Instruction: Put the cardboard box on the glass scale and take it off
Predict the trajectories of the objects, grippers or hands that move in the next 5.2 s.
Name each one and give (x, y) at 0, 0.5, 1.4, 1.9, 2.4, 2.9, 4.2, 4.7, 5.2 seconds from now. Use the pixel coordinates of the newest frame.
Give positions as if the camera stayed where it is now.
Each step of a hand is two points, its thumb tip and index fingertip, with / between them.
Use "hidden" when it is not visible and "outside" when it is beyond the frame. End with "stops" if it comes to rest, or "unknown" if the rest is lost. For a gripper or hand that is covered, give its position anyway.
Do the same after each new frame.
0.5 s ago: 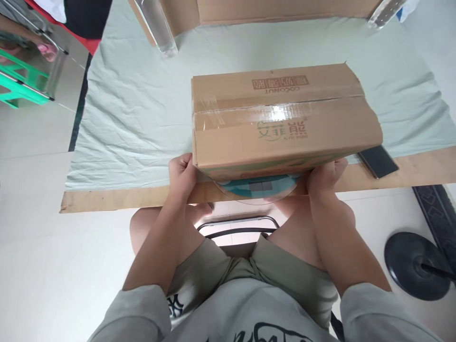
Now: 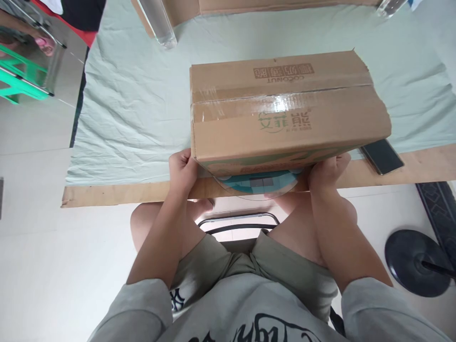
brown and green cardboard box: (284, 112) (284, 112) (281, 58) (256, 58) (262, 42) (262, 42) (262, 42) (268, 14) (285, 122)
right hand: (323, 149)/(327, 162) (320, 148)/(320, 158) (339, 92)/(326, 82) (304, 51)/(298, 37) (317, 68)/(319, 53) (324, 144)/(332, 164) (292, 85)/(302, 59) (294, 78)/(314, 35) (311, 178)/(325, 142)

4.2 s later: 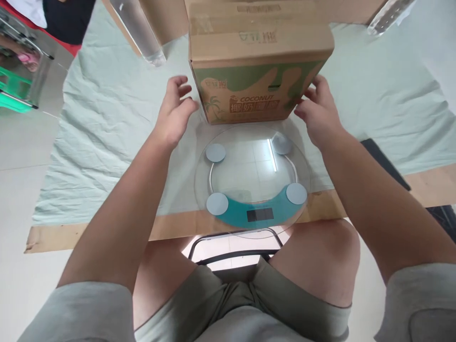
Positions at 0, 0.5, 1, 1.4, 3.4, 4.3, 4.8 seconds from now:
brown and green cardboard box: (256, 59) (264, 42) (290, 172) (286, 165) (286, 165) (287, 85) (248, 57)
left hand: (198, 106)/(189, 85) (207, 111)/(199, 54) (219, 287)/(218, 188) (196, 233)/(200, 185) (168, 214)/(186, 164) (115, 120)/(204, 73) (171, 41)/(207, 42)
right hand: (290, 107)/(301, 81) (295, 107)/(315, 62) (321, 221)/(335, 183) (335, 208)/(337, 183) (367, 182)/(337, 174) (338, 140)/(345, 113) (280, 82)/(287, 61)

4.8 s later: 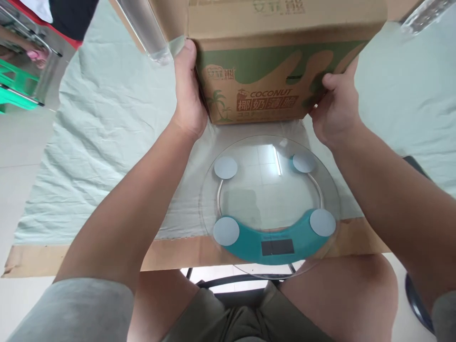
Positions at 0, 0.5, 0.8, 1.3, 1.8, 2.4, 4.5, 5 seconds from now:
left hand: (181, 31)/(226, 35) (163, 29)/(192, 47) (157, 154)/(131, 187) (181, 204)/(162, 226) (188, 205)/(169, 226) (179, 102)/(180, 101) unknown
right hand: (315, 86)/(323, 61) (325, 83)/(326, 75) (400, 158)/(413, 188) (364, 195)/(374, 217) (349, 191)/(364, 213) (349, 101)/(362, 94) unknown

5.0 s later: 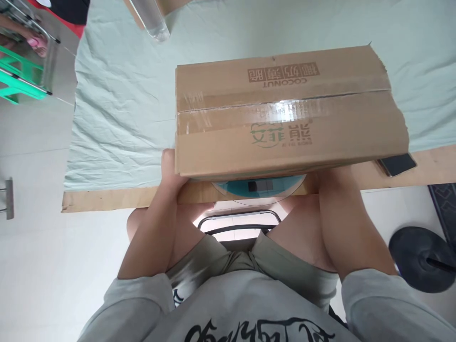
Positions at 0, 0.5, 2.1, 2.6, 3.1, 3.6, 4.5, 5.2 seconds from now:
brown and green cardboard box: (286, 116) (296, 109) hidden (247, 39) (252, 25) stops

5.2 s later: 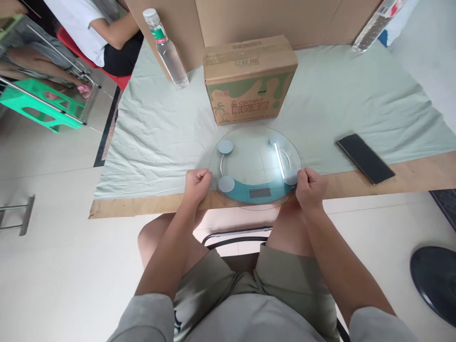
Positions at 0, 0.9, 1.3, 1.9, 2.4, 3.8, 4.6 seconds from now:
brown and green cardboard box: (249, 79) (251, 76) (269, 75) (267, 141) (268, 139) (268, 139) (251, 78)
left hand: (210, 175)/(197, 182) (222, 95)/(214, 80) (216, 112)/(209, 93) (222, 190)/(221, 144) (188, 175)/(183, 187) (209, 186)/(214, 163) (218, 90)/(217, 79)
right hand: (299, 172)/(307, 187) (275, 99)/(277, 78) (295, 118)/(305, 95) (300, 175)/(306, 157) (325, 173)/(327, 182) (314, 183)/(318, 159) (280, 106)/(288, 79)

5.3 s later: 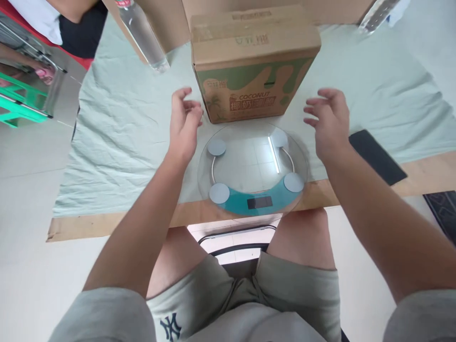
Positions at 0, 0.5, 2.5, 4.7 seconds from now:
brown and green cardboard box: (253, 65) (253, 65) (283, 55) (273, 135)
left hand: (202, 107)/(194, 99) (197, 186)/(183, 200) (207, 201)/(193, 107) (191, 184)/(184, 195)
right hand: (315, 112)/(318, 97) (309, 177)/(313, 189) (342, 165)/(350, 91) (312, 170)/(314, 174)

